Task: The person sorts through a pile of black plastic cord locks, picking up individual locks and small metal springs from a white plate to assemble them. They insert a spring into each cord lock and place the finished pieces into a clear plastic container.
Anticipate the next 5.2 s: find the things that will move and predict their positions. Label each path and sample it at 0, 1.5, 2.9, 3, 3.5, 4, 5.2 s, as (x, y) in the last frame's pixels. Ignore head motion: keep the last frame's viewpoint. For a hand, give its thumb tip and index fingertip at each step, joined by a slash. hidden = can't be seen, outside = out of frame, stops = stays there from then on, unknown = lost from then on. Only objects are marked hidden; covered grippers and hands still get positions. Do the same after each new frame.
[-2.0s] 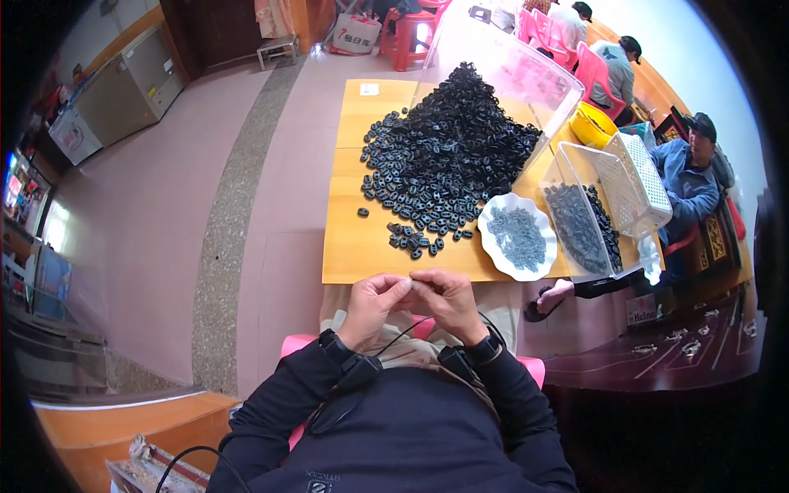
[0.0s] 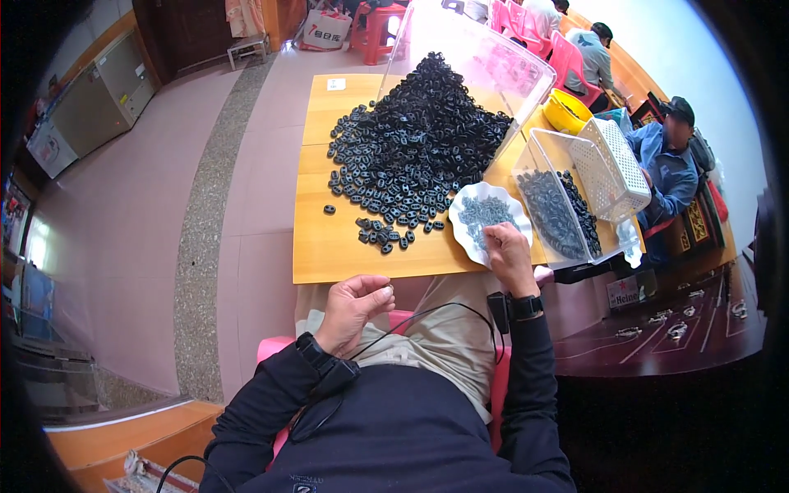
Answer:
left hand: (387, 290)/(387, 283) (394, 294)/(399, 290) (427, 275)/(432, 280) (426, 275)/(431, 279) (425, 275)/(431, 281) (417, 268)/(422, 273) (416, 277)/(418, 270)
right hand: (489, 235)/(488, 232) (488, 241)/(487, 238) (438, 280)/(438, 282) (438, 279)/(438, 281) (442, 282)/(442, 280) (490, 240)/(493, 239) (439, 274)/(435, 276)

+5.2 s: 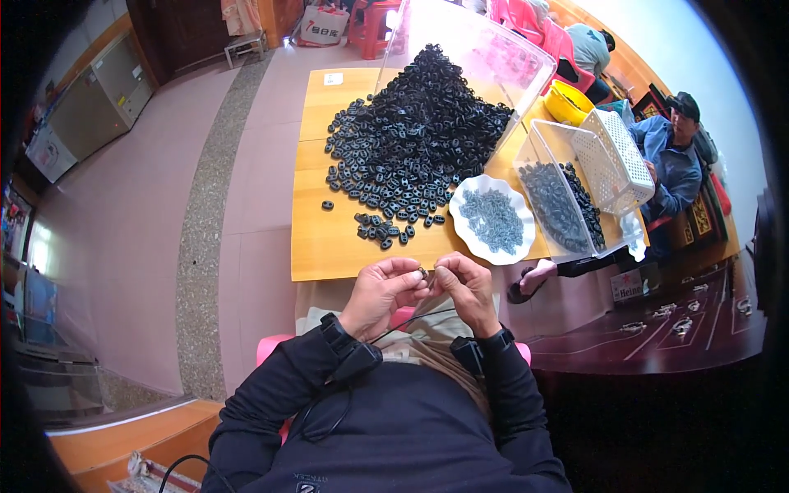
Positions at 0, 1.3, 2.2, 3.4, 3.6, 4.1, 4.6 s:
small black cord lock plunger: (423, 272) (422, 274) (414, 269) (389, 267) stops
black oval cord lock body: (409, 230) (409, 230) (409, 230) (424, 251) (423, 257) (407, 267) (402, 274)
left hand: (416, 272)/(418, 265) (418, 275)/(421, 271) (408, 270)/(411, 265) (381, 266)/(383, 261) (382, 268)/(385, 263) stops
right hand: (440, 269)/(436, 271) (431, 276)/(427, 278) (437, 268)/(429, 266) (432, 252)/(428, 247) (434, 254)/(429, 248) (416, 273)/(412, 259) (408, 281)/(406, 267)

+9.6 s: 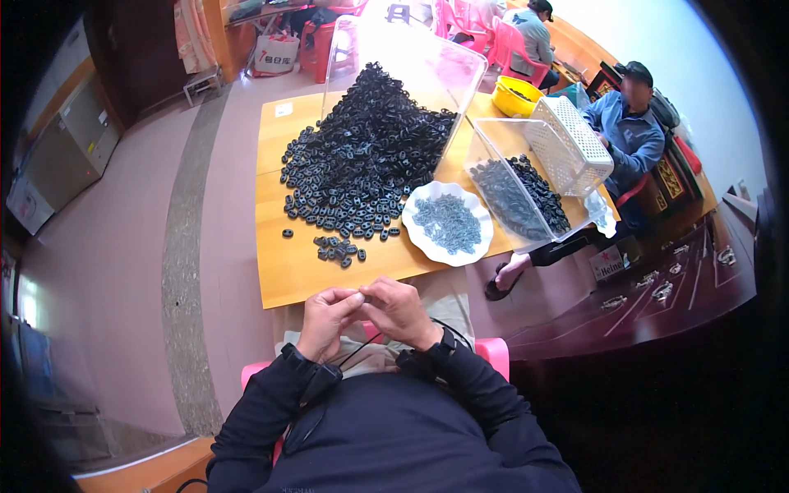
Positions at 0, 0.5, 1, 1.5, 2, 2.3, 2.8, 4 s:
black oval cord lock body: (287, 233) (287, 233) (287, 233) (287, 233) (286, 234) (296, 242) (327, 270) (318, 272)
left hand: (356, 297)/(359, 294) (358, 294)/(361, 294) (360, 293)/(363, 294) (354, 288)/(356, 288) (344, 287)/(341, 278) (336, 282)/(331, 272) (330, 276)/(336, 269) (320, 275)/(327, 277)
right hand: (365, 304)/(365, 291) (370, 300)/(369, 291) (514, 211)/(516, 203) (455, 209)/(457, 200) (300, 233)/(305, 230) (306, 239)/(310, 234) (339, 270)/(335, 265) (332, 259)/(332, 253)

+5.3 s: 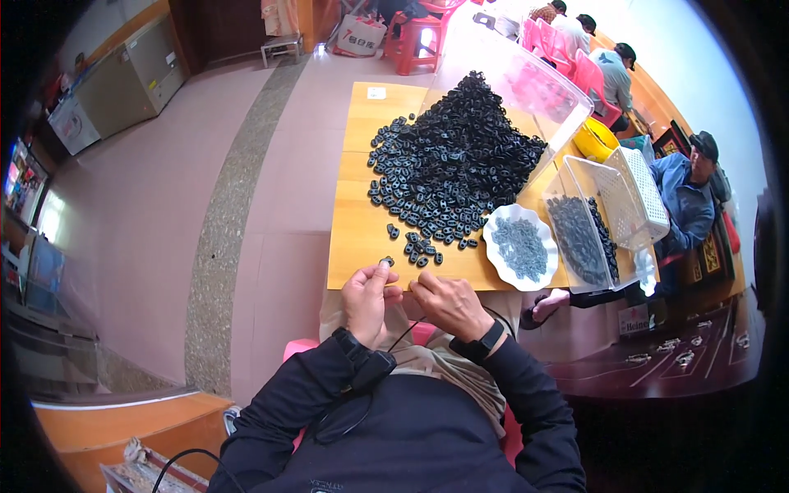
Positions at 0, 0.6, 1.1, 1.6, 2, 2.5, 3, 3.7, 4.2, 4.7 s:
small black cord lock plunger: hidden (425, 292) (432, 297) hidden hidden hidden hidden (437, 302) stops
small metal spring: hidden hidden hidden hidden hidden (525, 261) (528, 260) (447, 299) (442, 301) (438, 301)
left hand: (383, 265)/(385, 267) (409, 278)/(409, 274) (425, 296)/(431, 290) (430, 301)/(433, 295) stops
right hand: (420, 296)/(426, 293) (432, 300)/(433, 293) (438, 305)/(434, 294) (512, 265)/(515, 258) (514, 263)/(516, 261) (518, 258)/(517, 256) (520, 257)/(520, 253) (453, 300)/(449, 299) (448, 301)/(444, 300) (444, 304)/(441, 303)

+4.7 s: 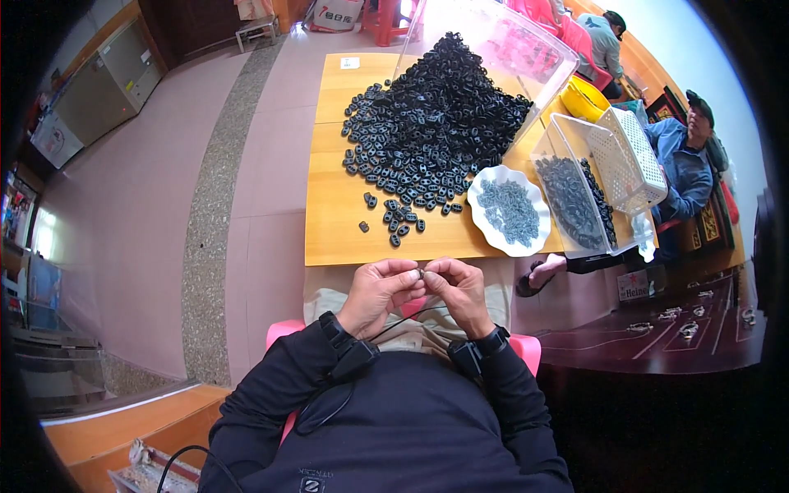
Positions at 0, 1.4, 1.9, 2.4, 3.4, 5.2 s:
small black cord lock plunger: (420, 272) (392, 260) (379, 255) (384, 257) (393, 261) (396, 264)
black oval cord lock body: (394, 240) (394, 240) (395, 250) (410, 248) (403, 263) (406, 266)
left hand: (412, 273)/(415, 267) (389, 262)/(390, 254) (373, 257)/(374, 251) unknown
right hand: (429, 274)/(425, 273) (420, 252)/(417, 244) (400, 262)/(402, 250) (416, 257)/(415, 250) (414, 267)/(411, 261) (412, 271)/(409, 260)

